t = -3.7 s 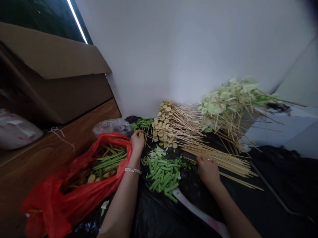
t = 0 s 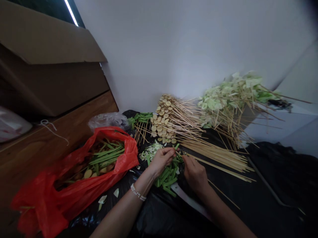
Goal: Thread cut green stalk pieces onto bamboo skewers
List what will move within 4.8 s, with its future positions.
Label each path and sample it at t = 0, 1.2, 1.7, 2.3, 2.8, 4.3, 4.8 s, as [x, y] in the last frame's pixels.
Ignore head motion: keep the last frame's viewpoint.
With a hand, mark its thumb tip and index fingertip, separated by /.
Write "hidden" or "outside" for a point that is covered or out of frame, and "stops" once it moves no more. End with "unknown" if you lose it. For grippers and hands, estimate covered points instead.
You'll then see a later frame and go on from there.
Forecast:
bamboo skewer: [206, 178] [183, 175] [191, 168] [197, 164] [204, 166] stops
green stalk piece: [175, 149] [175, 177] [177, 169] [179, 155] [180, 152] stops
green stalk piece: hidden hidden [179, 151] [165, 142] stops
left hand: [177, 152]/[179, 156] [155, 140]/[177, 143] [174, 149]/[177, 145] [165, 144]/[164, 142] [163, 143]/[163, 140] [163, 143]/[163, 139] [166, 144]/[166, 142]
right hand: [185, 161]/[181, 156] [171, 168]/[171, 164] [184, 159]/[182, 157] [183, 159]/[183, 157] [187, 157]/[184, 153] stops

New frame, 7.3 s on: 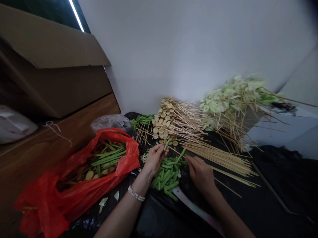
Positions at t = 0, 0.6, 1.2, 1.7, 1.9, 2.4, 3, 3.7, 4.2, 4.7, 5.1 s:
green stalk piece: [181, 155] [181, 157] [180, 157] [186, 152] [187, 152] [184, 153] [181, 156] stops
green stalk piece: [166, 145] [168, 146] [172, 150] [184, 150] [185, 150] [183, 152] [179, 155] stops
green stalk piece: hidden hidden hidden hidden hidden [169, 148] [165, 144] [166, 145] [169, 147] [173, 151] [175, 152]
left hand: [166, 146]/[167, 144] [167, 148]/[167, 145] [172, 151]/[172, 149] [173, 153]/[173, 151] [174, 164]/[175, 161] [168, 150]/[168, 148] [164, 147]/[165, 146] [166, 149]/[166, 148] [168, 150]/[169, 150] [173, 154]/[173, 154] [175, 155]/[175, 155]
right hand: [188, 160]/[185, 158] [188, 162]/[184, 159] [188, 163]/[183, 159] [192, 158]/[189, 154] [193, 158]/[190, 154] [190, 159]/[187, 155] [187, 162]/[183, 157] [186, 163]/[183, 159] stops

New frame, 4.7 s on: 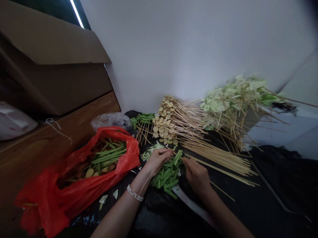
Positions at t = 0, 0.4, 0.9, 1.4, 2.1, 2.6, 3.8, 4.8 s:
green stalk piece: hidden hidden hidden hidden [163, 145] [164, 145] [167, 146] [172, 151]
left hand: [173, 152]/[173, 152] [176, 154]/[175, 154] [169, 148]/[172, 150] [164, 160]/[166, 158] [164, 146]/[164, 144] [164, 147]/[164, 145] [167, 149]/[165, 148] [172, 156]/[171, 156]

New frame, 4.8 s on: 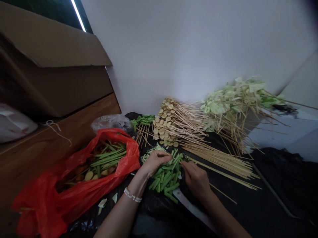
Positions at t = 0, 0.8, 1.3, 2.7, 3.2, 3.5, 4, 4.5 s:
bamboo skewer: [201, 177] [206, 175] [206, 174] [206, 174] [204, 174] [204, 175] stops
green stalk piece: [178, 161] [184, 155] [184, 155] [184, 155] [183, 157] [181, 158] stops
green stalk piece: [177, 159] [183, 154] [182, 154] [182, 153] [181, 155] [179, 157] stops
green stalk piece: [175, 156] [181, 151] [180, 152] [180, 151] [179, 153] [177, 155] stops
green stalk piece: [172, 153] [179, 150] [178, 151] [178, 151] [177, 151] [175, 154] stops
left hand: [172, 158]/[172, 158] [174, 164]/[178, 164] [171, 165]/[179, 162] [175, 166]/[177, 168] [164, 147]/[165, 144] [165, 147]/[166, 145] [165, 148]/[164, 150] [165, 147]/[165, 146]
right hand: [184, 167]/[178, 164] [191, 161]/[187, 157] [190, 162]/[186, 158] [190, 162]/[186, 158] [189, 162]/[185, 158] [187, 164]/[183, 161] stops

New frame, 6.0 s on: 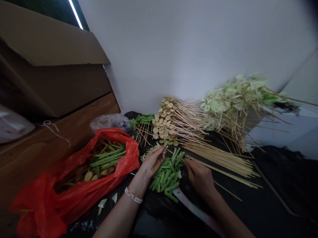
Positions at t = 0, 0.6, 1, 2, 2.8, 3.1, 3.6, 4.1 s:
green stalk piece: [165, 146] [166, 147] [169, 147] [172, 152] [176, 149] [176, 149] [175, 150] [173, 152]
left hand: [165, 148]/[164, 147] [167, 149]/[165, 148] [168, 151]/[168, 148] [173, 154]/[173, 153] [167, 168]/[170, 166] [170, 168]/[171, 167] [165, 148]/[164, 145] [164, 148]/[165, 147]

